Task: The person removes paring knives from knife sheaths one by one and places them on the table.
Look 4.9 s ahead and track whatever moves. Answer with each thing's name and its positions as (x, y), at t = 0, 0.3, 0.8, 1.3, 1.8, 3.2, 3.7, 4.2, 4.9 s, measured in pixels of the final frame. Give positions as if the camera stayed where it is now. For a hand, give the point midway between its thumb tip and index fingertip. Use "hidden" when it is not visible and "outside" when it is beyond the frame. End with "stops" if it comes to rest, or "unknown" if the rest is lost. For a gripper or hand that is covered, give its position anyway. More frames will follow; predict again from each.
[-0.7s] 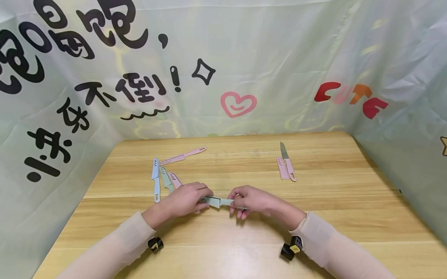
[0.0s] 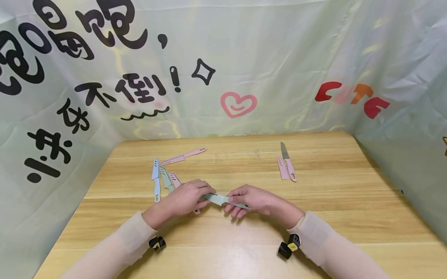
green-handled paring knife: (226, 200) (225, 198) (223, 194) (224, 192) (224, 190) (217, 190) (216, 193) stops
green knife sheath: (211, 198) (211, 195) (208, 192) (208, 189) (206, 186) (201, 185) (200, 188) stops
left hand: (216, 198) (215, 195) (213, 193) (213, 190) (207, 181) (203, 181) (202, 182) (205, 184) (206, 187)
right hand: (229, 204) (229, 201) (228, 198) (229, 196) (228, 193) (222, 193) (221, 196) (221, 199) (221, 199)

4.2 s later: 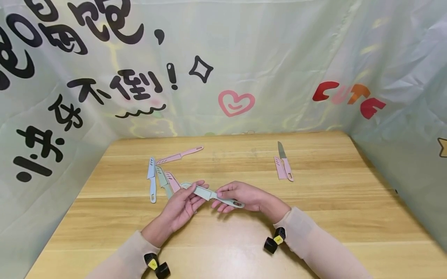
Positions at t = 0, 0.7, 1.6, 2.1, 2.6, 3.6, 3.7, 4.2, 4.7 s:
green-handled paring knife: (213, 195) (214, 195) (214, 196) (216, 196) (218, 197) (220, 197) (221, 197) stops
right hand: (218, 199) (218, 199) (220, 200) (221, 200) (223, 202) (226, 202) stops

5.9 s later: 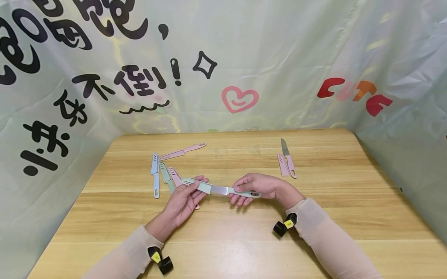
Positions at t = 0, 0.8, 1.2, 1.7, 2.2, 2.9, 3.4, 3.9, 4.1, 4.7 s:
green-handled paring knife: (230, 191) (233, 190) (234, 189) (234, 189) (236, 188) (237, 188) (238, 186) (239, 183) (240, 182) (241, 177)
right hand: (236, 195) (238, 194) (240, 193) (241, 193) (242, 193) (244, 192) (245, 191) (246, 188) (247, 186) (248, 181)

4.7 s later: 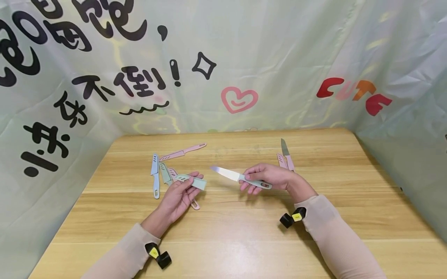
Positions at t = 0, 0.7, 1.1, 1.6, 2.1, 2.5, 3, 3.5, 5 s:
green-handled paring knife: (241, 177) (243, 168) (245, 164) (247, 160) (248, 159) (250, 158) (253, 157) (254, 154) (263, 152)
green knife sheath: (191, 181) (195, 183) (196, 184) (197, 185) (197, 184) (203, 177) (208, 167) (214, 162) (230, 155)
left hand: (197, 177) (201, 179) (203, 181) (204, 182) (205, 181) (211, 175) (215, 165) (221, 159) (237, 153)
right hand: (247, 181) (248, 171) (249, 167) (250, 164) (251, 163) (253, 161) (256, 159) (258, 157) (266, 153)

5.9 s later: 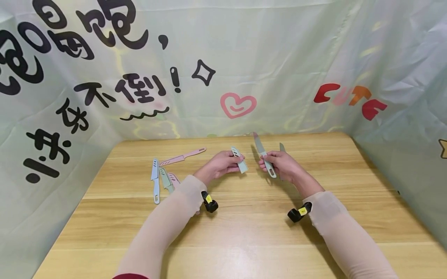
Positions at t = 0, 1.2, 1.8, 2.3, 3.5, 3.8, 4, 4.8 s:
green knife sheath: (239, 160) (250, 162) (254, 165) (257, 167) (263, 167) stops
left hand: (247, 158) (257, 162) (262, 165) (265, 167) (268, 170) stops
right hand: (267, 157) (269, 158) (270, 160) (271, 162) stops

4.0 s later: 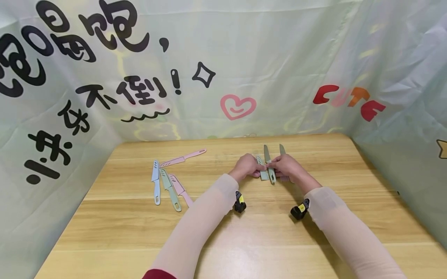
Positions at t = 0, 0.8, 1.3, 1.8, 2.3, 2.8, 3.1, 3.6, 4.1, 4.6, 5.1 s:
left hand: (267, 172) (266, 172) (267, 173) (266, 174) (266, 174) (263, 169) (260, 166) (254, 162) (243, 159) (231, 159) (218, 164)
right hand: (271, 166) (273, 165) (274, 166) (276, 166) (277, 161) (277, 156) (278, 154) (276, 151) (267, 155) (255, 160) (242, 168)

